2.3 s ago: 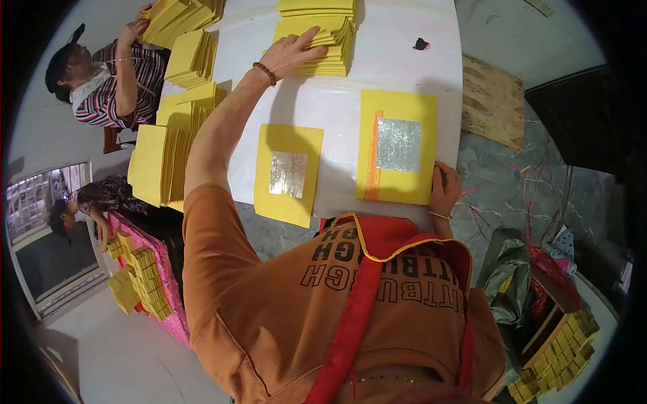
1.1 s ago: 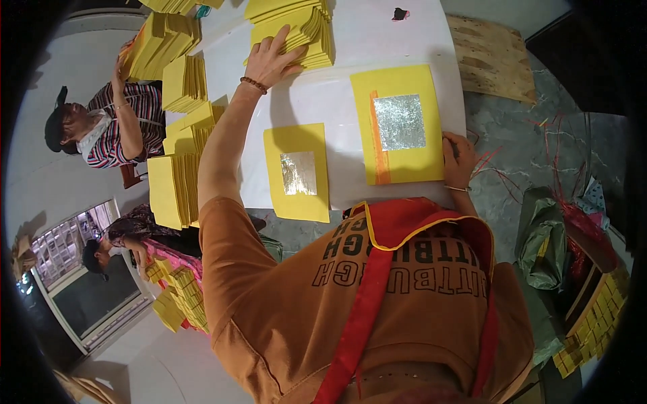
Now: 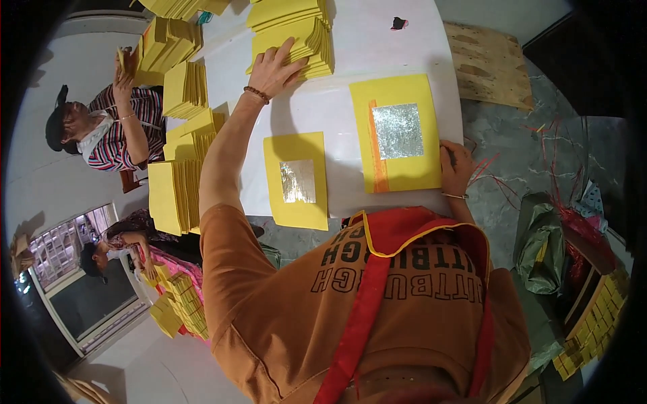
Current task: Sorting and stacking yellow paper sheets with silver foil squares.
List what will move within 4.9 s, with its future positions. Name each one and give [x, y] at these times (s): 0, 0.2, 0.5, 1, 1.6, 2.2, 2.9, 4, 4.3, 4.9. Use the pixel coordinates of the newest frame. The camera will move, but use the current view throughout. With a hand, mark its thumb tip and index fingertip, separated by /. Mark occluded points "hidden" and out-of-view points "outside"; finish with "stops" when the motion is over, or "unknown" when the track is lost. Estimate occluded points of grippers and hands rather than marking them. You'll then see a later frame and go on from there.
folded yellow paper bundle: [287, 38] [288, 37] [287, 37] [287, 37] [287, 35] [298, 107] stops
left hand: [295, 70]/[304, 61] [295, 69]/[304, 60] [296, 70]/[305, 61] [289, 62]/[301, 49] [279, 51]/[282, 33] [292, 124]/[300, 105] [297, 137]/[280, 118] [338, 158]/[334, 140] [369, 151]/[361, 132] [396, 192]/[398, 173]
right hand: [443, 150]/[443, 143] [442, 150]/[443, 142] [442, 149]/[442, 142] [443, 150]/[442, 143] [444, 149]/[442, 141] [445, 147]/[444, 140] [447, 143]/[446, 137] [450, 141]/[452, 127] [438, 151]/[442, 133] [433, 160]/[431, 152]

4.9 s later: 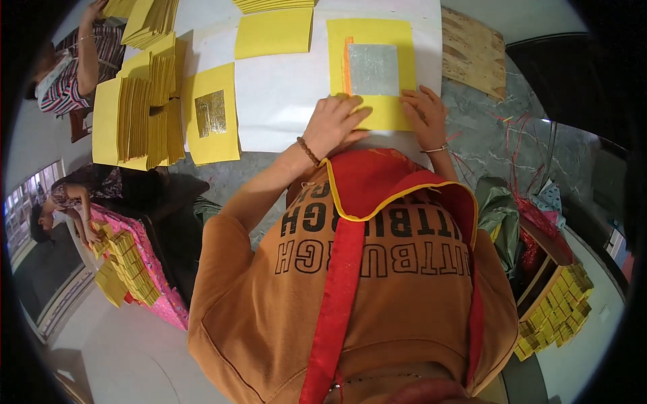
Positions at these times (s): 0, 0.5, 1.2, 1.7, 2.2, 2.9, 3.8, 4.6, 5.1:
yellow foil sheets with orange stripe: [372, 74] [373, 73] [373, 81] [374, 81] [382, 88] [375, 77] [374, 81] [279, 32] [281, 32]
left hand: [363, 131]/[369, 110] [358, 103]/[355, 104] [358, 98]/[356, 99] [331, 99]/[353, 82] [343, 94]/[341, 91] [340, 77]/[329, 65] [366, 107]/[378, 86] [267, 52]/[280, 27] [271, 55]/[283, 28]
right hand: [406, 106]/[405, 99] [428, 98]/[407, 96] [402, 110]/[406, 93] [408, 106]/[410, 94] [402, 112]/[400, 108] [406, 88]/[420, 75] [411, 104]/[411, 93] [417, 103]/[416, 93] [420, 102]/[421, 92]

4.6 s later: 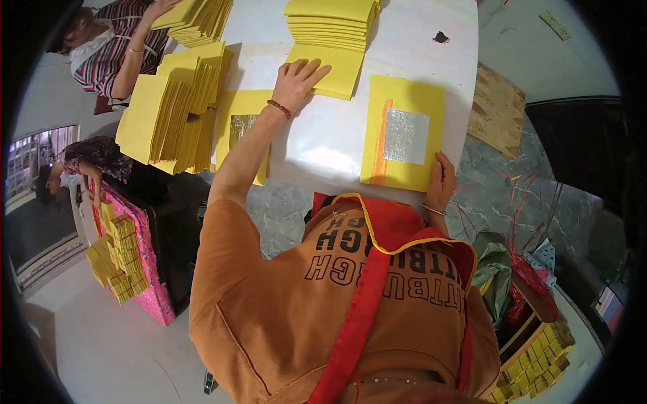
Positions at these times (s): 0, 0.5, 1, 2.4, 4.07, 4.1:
left hand: [310, 86]/[328, 66] [312, 89]/[329, 65] [378, 173]/[387, 154] [380, 143]/[381, 145] [375, 134]/[366, 138] [375, 133]/[366, 138]
right hand: [437, 165]/[438, 155] [441, 164]/[443, 154] [432, 160]/[433, 151] [447, 155]/[438, 148] [431, 154]/[431, 153] [431, 153]/[431, 153]

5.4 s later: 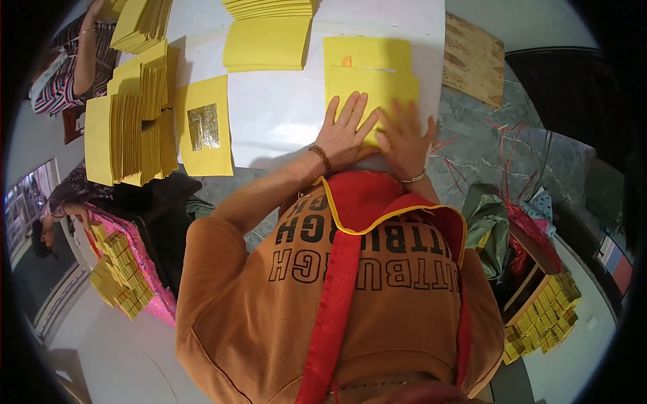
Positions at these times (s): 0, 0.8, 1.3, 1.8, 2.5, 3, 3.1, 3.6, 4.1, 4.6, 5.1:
yellow foil sheets with orange stripe: [371, 98] [380, 86] [271, 43] [273, 40] [272, 41] [265, 41] stops
left hand: [374, 150]/[378, 111] [358, 96]/[378, 81] [262, 59]/[273, 37] [271, 66]/[276, 37] [284, 70]/[276, 37] [328, 112]/[336, 88] [346, 145]/[354, 123] [349, 134]/[348, 127] [343, 120]/[344, 122] [347, 119]/[346, 122] [345, 125]/[345, 121]
right hand: [376, 135]/[386, 108] [436, 119]/[433, 107] [432, 119]/[433, 109] [429, 119]/[428, 109] [421, 116]/[421, 106] [421, 107]/[420, 95] [413, 112]/[417, 96] [410, 121]/[400, 111] [414, 115]/[403, 104] [399, 129]/[404, 106] [400, 123]/[401, 109]

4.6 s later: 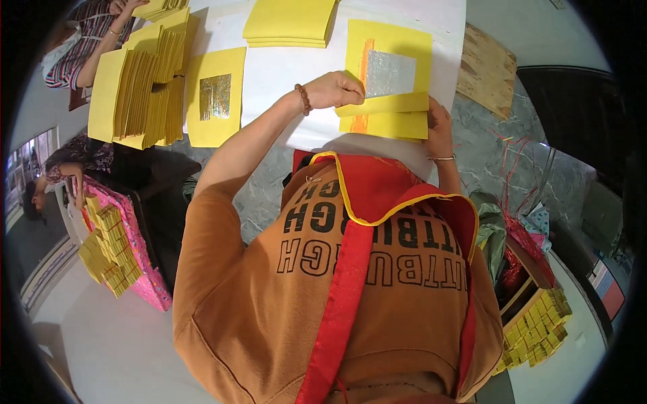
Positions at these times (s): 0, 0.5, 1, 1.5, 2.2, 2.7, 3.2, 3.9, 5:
yellow foil sheets with orange stripe: [387, 81] [387, 81] [389, 103] [386, 80] [385, 79] [386, 81] [383, 80] [289, 18] [288, 17]
left hand: [362, 102]/[361, 106] [360, 107]/[360, 104] [342, 113]/[359, 110] [354, 80]/[344, 85] [366, 80]/[355, 58] [382, 129]/[391, 94] [387, 104]/[401, 86] [282, 36]/[299, 15] [330, 71]/[338, 38]
right hand: [411, 120]/[418, 98] [413, 114]/[415, 101] [420, 119]/[421, 106] [414, 98]/[421, 86] [411, 94]/[420, 82] [399, 104]/[426, 83] [420, 106]/[428, 91] [426, 107]/[431, 96] [423, 109]/[426, 99]

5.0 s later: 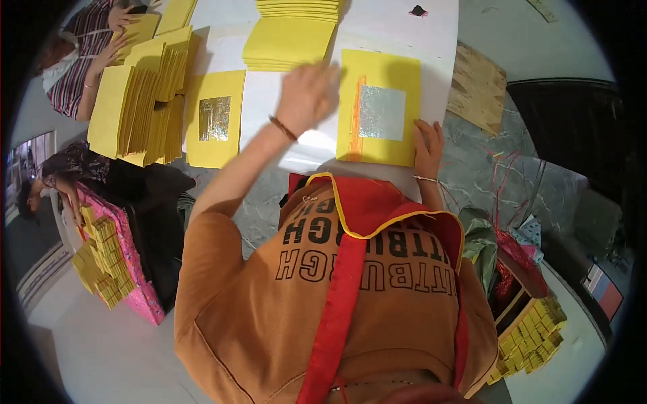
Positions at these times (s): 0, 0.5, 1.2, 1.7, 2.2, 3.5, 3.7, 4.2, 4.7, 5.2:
yellow foil sheets with orange stripe: [380, 109] [382, 113] [384, 110] [381, 111] [383, 114] [378, 114] [379, 114] [379, 115] [379, 112] [293, 41]
left hand: [328, 98]/[337, 66] [346, 129]/[345, 99] [355, 146]/[354, 140] [350, 130]/[353, 131] [348, 132]/[354, 119] [344, 109]/[338, 102] [360, 126]/[363, 102] [372, 158]/[383, 126] [374, 133]/[388, 115] [280, 56]/[296, 38]
right hand: [415, 134]/[418, 124] [406, 136]/[417, 125] [406, 137]/[402, 128] [422, 132]/[407, 124] [402, 136]/[406, 124] [402, 131]/[412, 116] [403, 131]/[413, 117] [394, 137]/[408, 122] [417, 141]/[425, 125] [406, 143]/[418, 128]

